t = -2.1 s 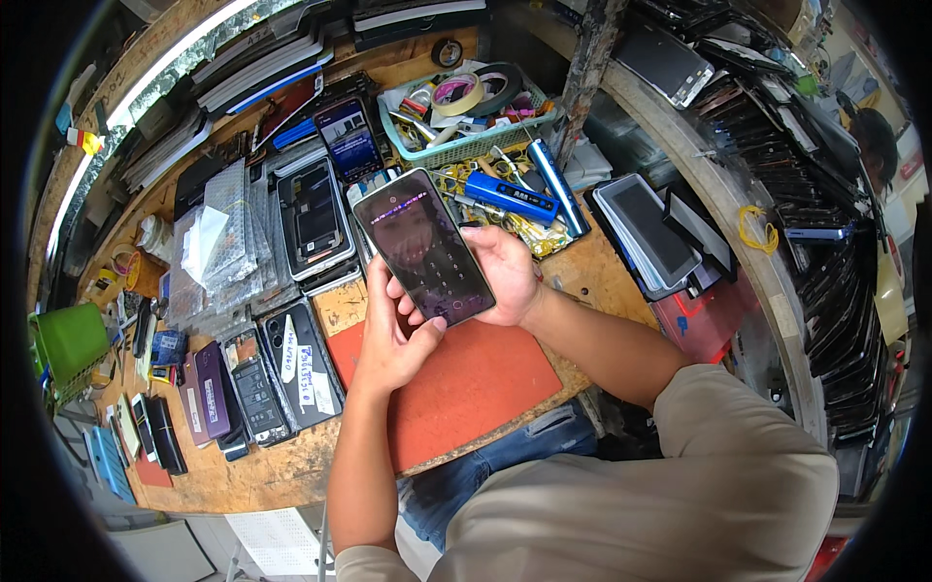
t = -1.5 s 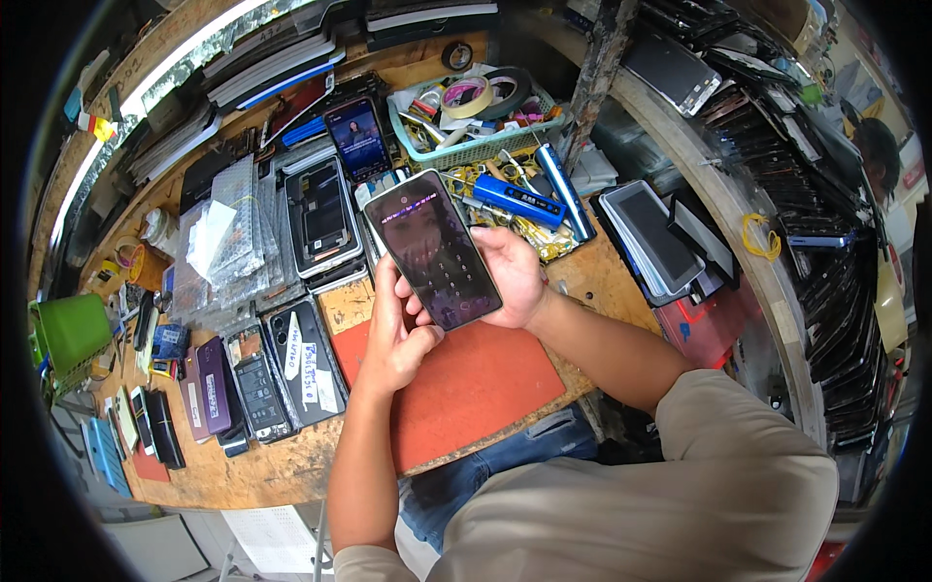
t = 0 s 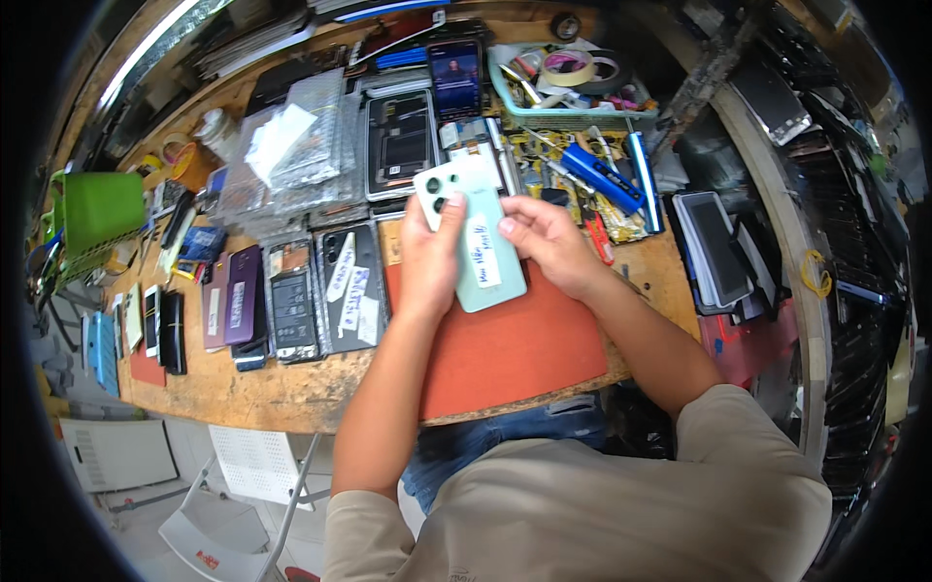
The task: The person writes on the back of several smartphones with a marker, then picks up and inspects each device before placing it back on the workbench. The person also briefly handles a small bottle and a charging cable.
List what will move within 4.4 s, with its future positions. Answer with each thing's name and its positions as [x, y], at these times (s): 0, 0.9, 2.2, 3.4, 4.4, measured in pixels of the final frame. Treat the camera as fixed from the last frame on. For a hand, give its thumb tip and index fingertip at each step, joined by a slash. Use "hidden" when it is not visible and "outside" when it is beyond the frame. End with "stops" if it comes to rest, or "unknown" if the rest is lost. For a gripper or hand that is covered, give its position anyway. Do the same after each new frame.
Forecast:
mint green smartphone: [472, 236] [469, 235] [465, 233] [484, 248] [491, 289]
left hand: [456, 194]/[457, 185] [398, 191]/[474, 167] [398, 198]/[462, 163] [472, 179]/[467, 184] [297, 243]/[319, 257]
right hand: [498, 226]/[479, 214] [506, 224]/[485, 232] [504, 227]/[481, 242] [519, 235]/[480, 236] [495, 246]/[491, 230]

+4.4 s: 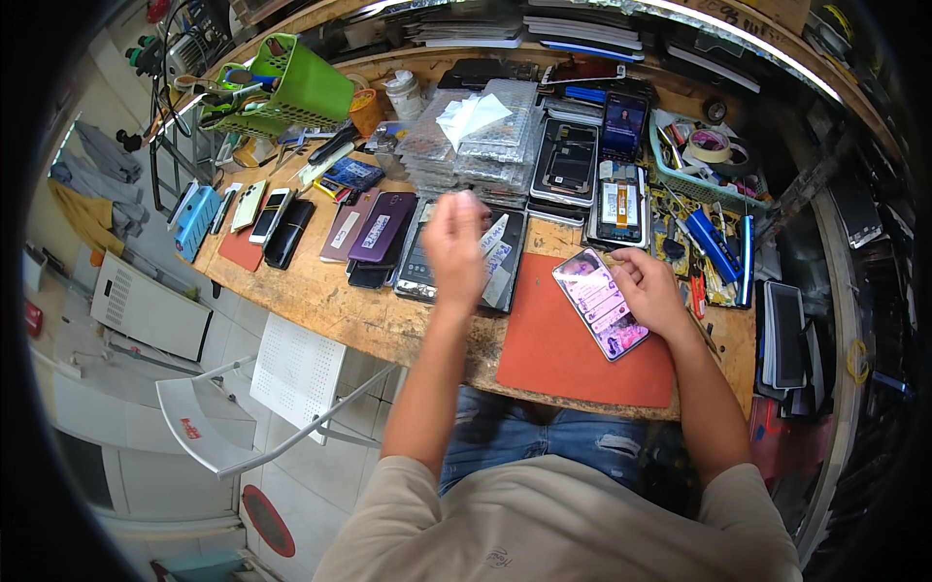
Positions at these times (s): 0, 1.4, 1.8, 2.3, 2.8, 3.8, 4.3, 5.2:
mint green smartphone: [600, 304] [561, 271] stops
pink smartphone with label: [347, 227] [341, 227] [298, 259] [308, 245] stops
left hand: [467, 199]/[478, 219] [350, 248]/[334, 228] [306, 281]/[293, 265] [320, 271]/[304, 262] [362, 200]/[362, 190] [259, 239]/[256, 237] [284, 253]/[278, 243] [291, 262]/[267, 247]
right hand: [614, 272]/[614, 259] [574, 267]/[580, 242] [615, 347]/[624, 321] [615, 369]/[619, 351] stops

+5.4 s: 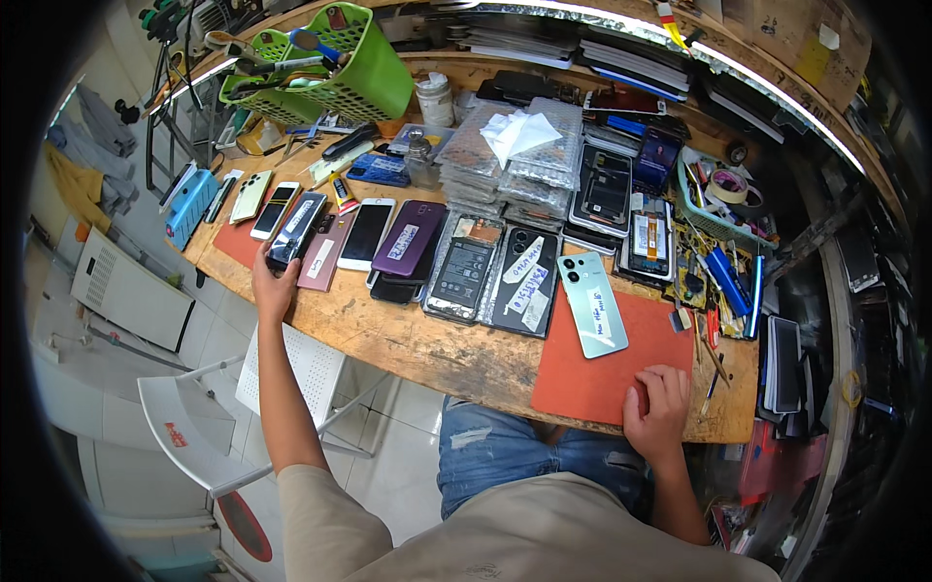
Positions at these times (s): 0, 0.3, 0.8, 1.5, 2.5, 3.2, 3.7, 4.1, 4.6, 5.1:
purple smartphone with label: [409, 237] [409, 237] [399, 225] [413, 236] [382, 246] [381, 243] [406, 252] [392, 234] [389, 223] [400, 231]
left hand: [293, 260]/[267, 242] [317, 258]/[296, 239] [393, 244]/[373, 235] [418, 263]/[387, 236] [332, 238]/[369, 251] [335, 236]/[366, 251] [402, 278]/[388, 253] [368, 248]/[369, 247] [376, 244]/[368, 221] [388, 257]/[379, 225]

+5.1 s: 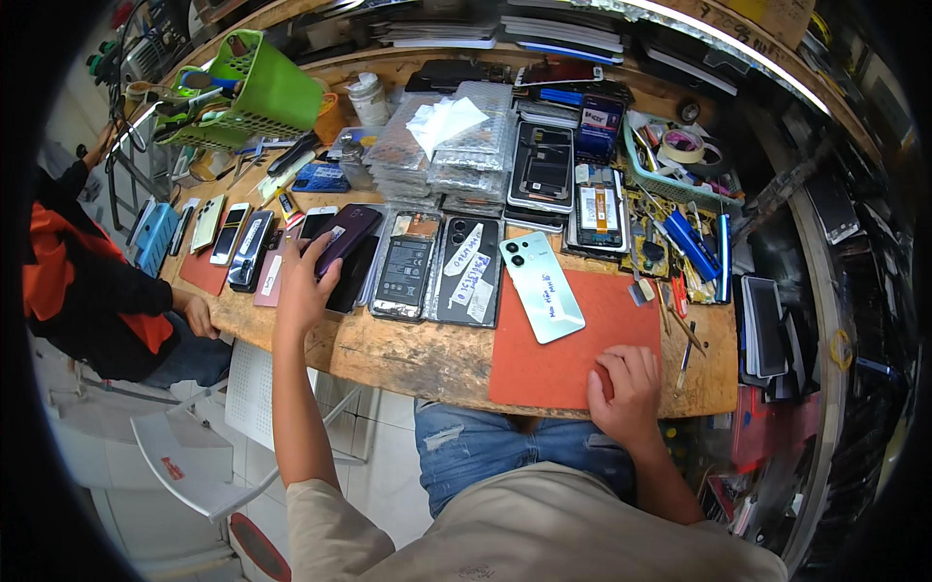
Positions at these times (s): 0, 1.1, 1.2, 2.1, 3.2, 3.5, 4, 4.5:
mint green smartphone: [542, 287] [548, 285] [566, 310] [562, 348] [572, 363] [570, 371] stops
blue handheld rotary tool: [692, 247] [692, 247] [692, 247] [692, 247] [692, 247] [692, 247] [690, 242] [740, 229]
left hand: [337, 265]/[325, 235] [457, 349]/[460, 343] [461, 348]/[464, 342] [512, 340]/[507, 309] [543, 356]/[544, 343] [542, 362]/[544, 351] [546, 375]/[540, 360] [545, 378]/[539, 361]
right hand: [597, 375]/[602, 360] [588, 304]/[582, 282] [627, 311]/[596, 300] [610, 353]/[604, 338] [659, 306]/[668, 300] [642, 273]/[644, 263] [694, 262]/[704, 250] [733, 248]/[747, 231]

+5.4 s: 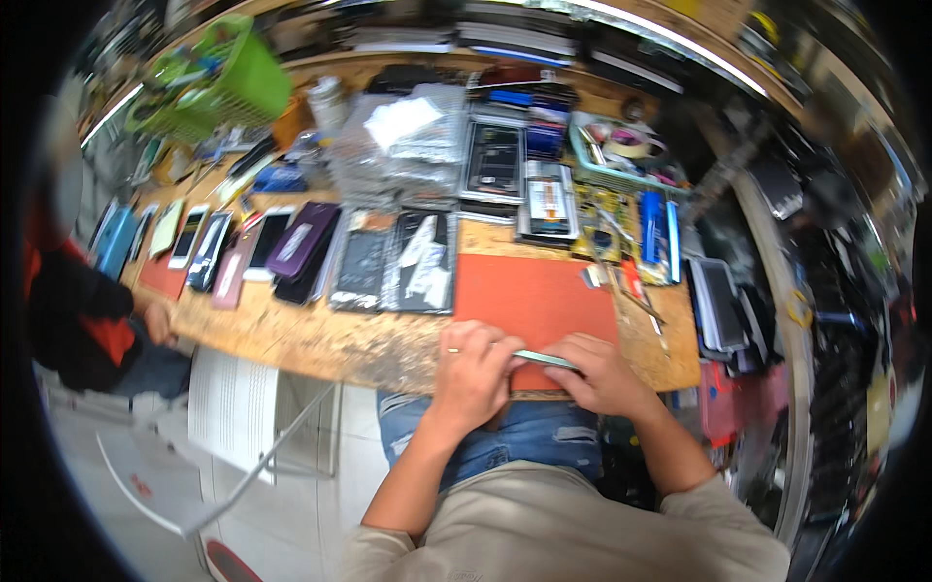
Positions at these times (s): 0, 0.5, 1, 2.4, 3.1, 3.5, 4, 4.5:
mint green smartphone: [527, 355] [434, 300] [258, 261] [315, 253] stops
left hand: [515, 360]/[518, 345] [438, 331]/[446, 309] [250, 269]/[252, 263] [624, 493]/[639, 478] [358, 431]/[349, 444] [360, 460]/[351, 436] [406, 407]/[402, 408] [424, 404]/[416, 394]
right hand: [547, 382]/[539, 358] [472, 371]/[454, 335] [464, 379]/[462, 365] [450, 382]/[458, 370] [450, 379]/[458, 371] [445, 358]/[457, 337] [415, 315]/[442, 271] [420, 324]/[449, 282]

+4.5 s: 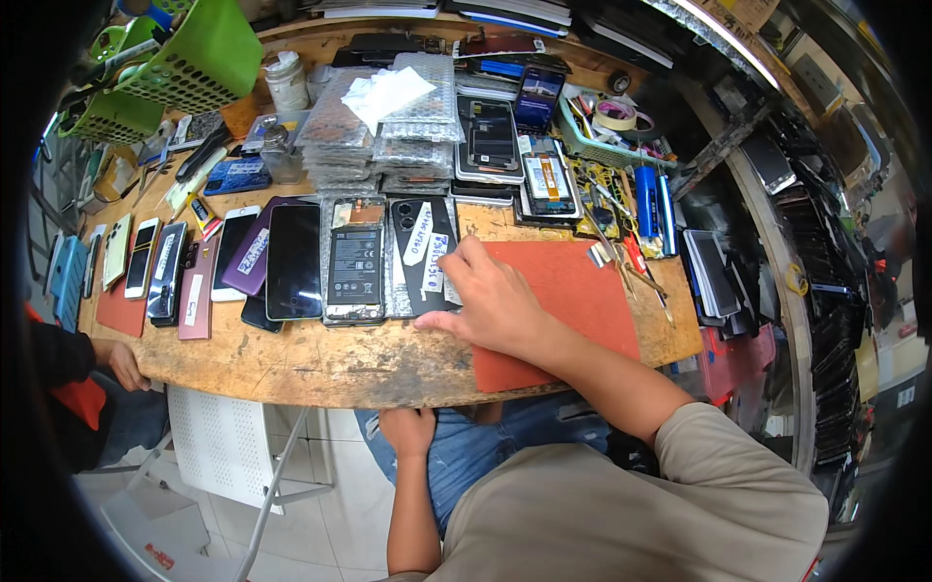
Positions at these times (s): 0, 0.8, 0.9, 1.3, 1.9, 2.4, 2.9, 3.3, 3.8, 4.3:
black smartphone with white labels: [424, 252] [443, 233] [462, 238] [457, 233] [432, 241] [460, 225] [420, 244] [465, 221] [436, 236] [422, 251]
right hand: [425, 326]/[452, 275] [446, 283]/[460, 259] [474, 258]/[475, 251] [466, 268]/[472, 249] [421, 300]/[434, 256] [474, 236]/[465, 223] [407, 290]/[420, 250] [504, 209]/[481, 205] [434, 272]/[451, 242] [367, 380]/[381, 351]

